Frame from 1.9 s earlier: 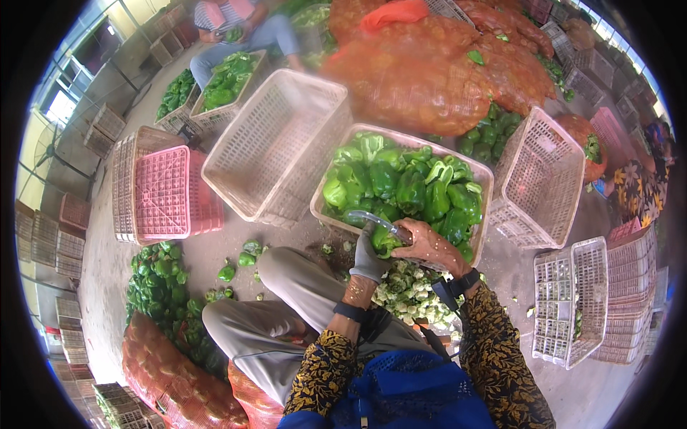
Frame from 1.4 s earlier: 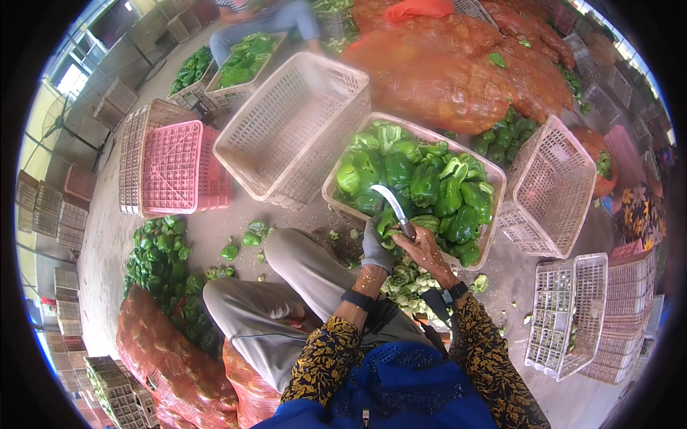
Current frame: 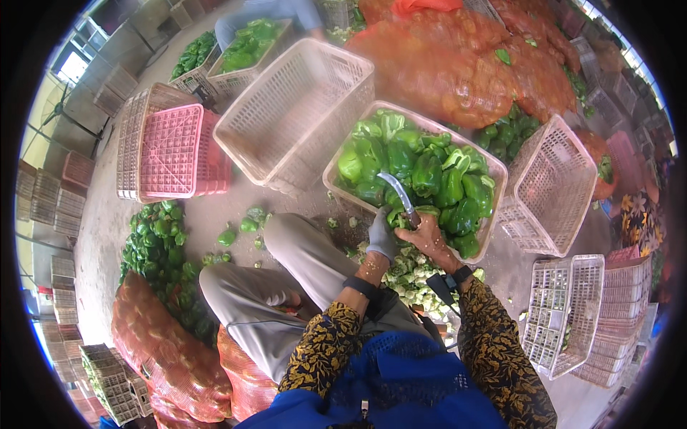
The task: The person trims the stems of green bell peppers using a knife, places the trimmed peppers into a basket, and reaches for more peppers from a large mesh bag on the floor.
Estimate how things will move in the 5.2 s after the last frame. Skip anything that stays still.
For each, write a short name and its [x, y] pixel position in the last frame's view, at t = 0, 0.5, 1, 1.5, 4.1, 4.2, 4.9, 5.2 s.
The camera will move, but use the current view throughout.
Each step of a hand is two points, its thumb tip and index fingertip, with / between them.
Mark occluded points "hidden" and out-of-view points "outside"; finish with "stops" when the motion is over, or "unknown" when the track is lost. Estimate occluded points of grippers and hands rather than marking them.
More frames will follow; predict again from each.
curved knife: [405, 198] [414, 206] [400, 214] [478, 221] [432, 227] [434, 225] [419, 214] [429, 224]
cut green pepper: [398, 220] [406, 224] [403, 225] [399, 193] hidden hidden hidden hidden
green bell pepper: hidden hidden hidden hidden [397, 207] [400, 211] [402, 216] [424, 210]
left hand: [389, 208]/[400, 207] [394, 207]/[405, 205] [394, 214]/[405, 211] [392, 184]/[394, 182] [395, 211]/[390, 205] [397, 213]/[392, 208] [405, 218]/[396, 213] [415, 215]/[408, 206]
right hand: [404, 225]/[413, 228] [410, 236]/[407, 222] [403, 236]/[412, 222] [452, 242]/[456, 234] [435, 247]/[430, 253] [437, 245]/[431, 250] [426, 228]/[427, 230] [426, 234]/[429, 230]

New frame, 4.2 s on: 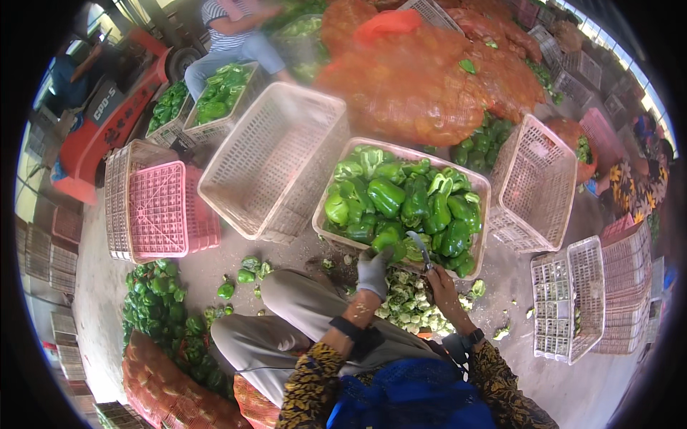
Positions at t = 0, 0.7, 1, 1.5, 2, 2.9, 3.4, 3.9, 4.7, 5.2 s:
curved knife: [424, 252] [407, 244] [419, 251] [431, 268] [440, 230] [476, 233] [431, 238] [409, 249] [446, 273] [406, 192]
green bell pepper: [389, 245] [392, 248] [412, 239] [388, 235] [409, 248] [411, 233] hidden hidden hidden hidden
green pepper half: hidden hidden hidden hidden hidden [457, 251] [408, 261] [403, 260] [411, 242] hidden
left hand: [387, 247]/[380, 243] [395, 250]/[385, 247] [404, 246]/[395, 238] [382, 238]/[380, 238] [403, 250]/[402, 244] [406, 233]/[396, 222] [418, 263]/[413, 246] [416, 274]/[400, 250] [389, 236]/[376, 221] [399, 223]/[391, 193]
right hand: [430, 271]/[426, 277] [417, 256]/[418, 257] [417, 262]/[421, 256] [430, 275]/[435, 269] [424, 248]/[424, 249] [468, 254]/[462, 251] [424, 261]/[427, 253] [411, 278]/[413, 257] [443, 294]/[446, 275] [411, 211]/[416, 194]

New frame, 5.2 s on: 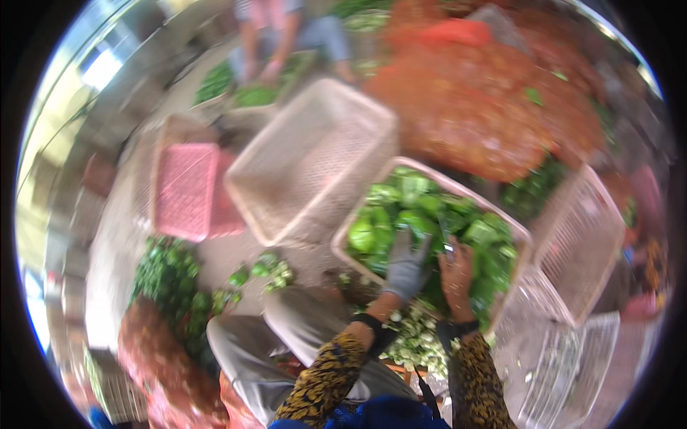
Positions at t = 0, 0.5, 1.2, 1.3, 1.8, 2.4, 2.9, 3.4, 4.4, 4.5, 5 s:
curved knife: [445, 234] hidden hidden hidden hidden [414, 267] [443, 304] [429, 296] [422, 290] stops
large green bell pepper: hidden hidden [203, 298] [205, 299] [215, 283] [380, 315] [415, 309] [413, 294] stops
left hand: [428, 264]/[429, 232] [429, 256]/[429, 222] [211, 300]/[195, 299] [213, 298]/[195, 295] [223, 283]/[209, 273] [374, 329]/[376, 280] [412, 315]/[414, 299] [411, 292]/[405, 286] [410, 290]/[400, 283] [416, 292]/[404, 284] [410, 290]/[403, 283]
right hand: [445, 256]/[455, 239] [462, 244]/[470, 232] [414, 279]/[429, 278] [393, 274]/[408, 271] [395, 295]/[406, 288] [407, 307]/[400, 309] [423, 321]/[421, 324] [437, 310]/[436, 313] [424, 302]/[436, 306] [424, 300]/[437, 304] [424, 311]/[430, 308]

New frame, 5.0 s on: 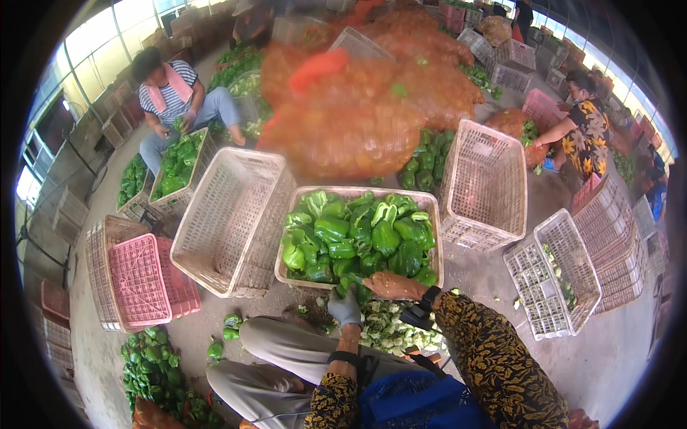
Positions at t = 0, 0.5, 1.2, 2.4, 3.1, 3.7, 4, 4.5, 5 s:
curved knife: [360, 280] [379, 297] [378, 267] [407, 258] [379, 259] [408, 217] [370, 258] [353, 288] [353, 278]
large green bell pepper: [353, 287] [355, 285] [362, 285] [347, 288] [355, 288] [354, 285] [356, 284] [358, 303] [355, 293]
green pepper half: hidden hidden hidden [394, 279] [374, 283] [424, 221] [409, 226] stops
left hand: [352, 283]/[344, 282] [345, 284]/[341, 284] [357, 283]/[349, 271] [334, 285]/[346, 274] [342, 280]/[357, 269] [336, 280]/[350, 271] [338, 280]/[353, 271] [347, 294]/[360, 287] [344, 289]/[358, 282]
right hand: [372, 291]/[376, 288] [384, 306]/[384, 300] [371, 296]/[375, 284] [401, 281]/[403, 286] [385, 285]/[384, 280] [408, 231]/[412, 219] [377, 280]/[376, 263] [367, 313]/[363, 298] [362, 301]/[366, 287]

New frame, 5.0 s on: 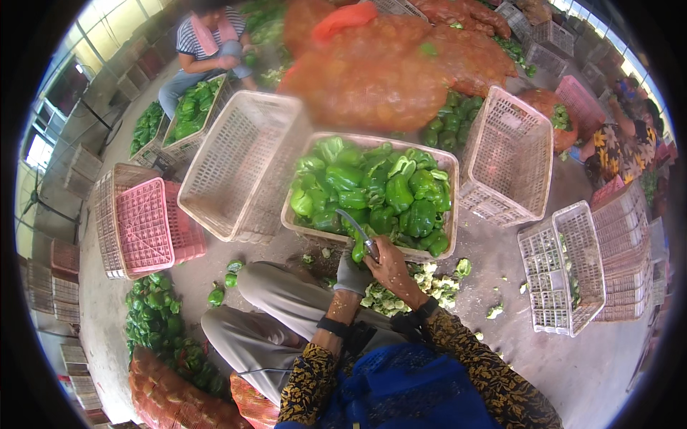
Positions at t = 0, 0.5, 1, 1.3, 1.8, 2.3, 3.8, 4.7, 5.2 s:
curved knife: [360, 231] [431, 227] [435, 173] [435, 168] [457, 203] hidden [340, 160] [274, 166] [243, 177]
large green bell pepper: [361, 247] [360, 222] [404, 184] [409, 181] [410, 180] hidden hidden hidden hidden
left hand: [349, 241]/[365, 236] [367, 234]/[350, 209] [398, 203]/[384, 181] [411, 197]/[401, 173] [407, 197]/[400, 174] [409, 200]/[403, 187] [191, 376]/[188, 370] [201, 352]/[194, 359] [186, 343]/[176, 351]
right hand: [366, 257]/[373, 241] [424, 253]/[420, 244] [429, 187]/[439, 174] [431, 185]/[438, 169] [439, 221]/[449, 211] [422, 248]/[431, 242] [347, 172]/[336, 154] [288, 182]/[282, 169] [251, 198]/[258, 191]

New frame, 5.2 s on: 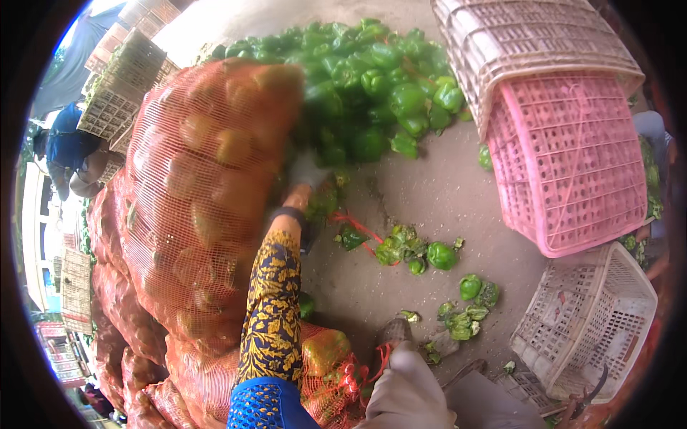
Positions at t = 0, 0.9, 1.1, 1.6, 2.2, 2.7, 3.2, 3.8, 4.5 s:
green bell pepper: [323, 199] [352, 264] [338, 315] stops
green bell pepper: hidden [334, 187] [334, 187] [329, 199] [389, 289] stops
small green bell pepper: hidden hidden hidden hidden [313, 204] [382, 258] [382, 252] stops
green bell pepper: hidden hidden hidden hidden hidden [272, 243] [273, 227] [352, 256] [352, 256]
green bell pepper: hidden hidden hidden hidden hidden [283, 185] [283, 185] [298, 179] [307, 205]
red plastic string: [360, 227] [356, 277] [378, 309] stops
left hand: [333, 171]/[310, 143] [355, 256]/[360, 247] [343, 241]/[343, 226] [350, 205]/[340, 189] [319, 211]/[304, 188] [399, 267]/[391, 243] [283, 247]/[283, 232] [304, 190]/[289, 170] [316, 219]/[301, 189]
right hand: [571, 398]/[573, 395] [559, 404]/[560, 403] [560, 404]/[565, 403] [566, 402]/[575, 393] [561, 401]/[567, 396] [562, 397]/[570, 398] [562, 398]/[570, 395] [564, 402]/[567, 397] [559, 410]/[567, 400]

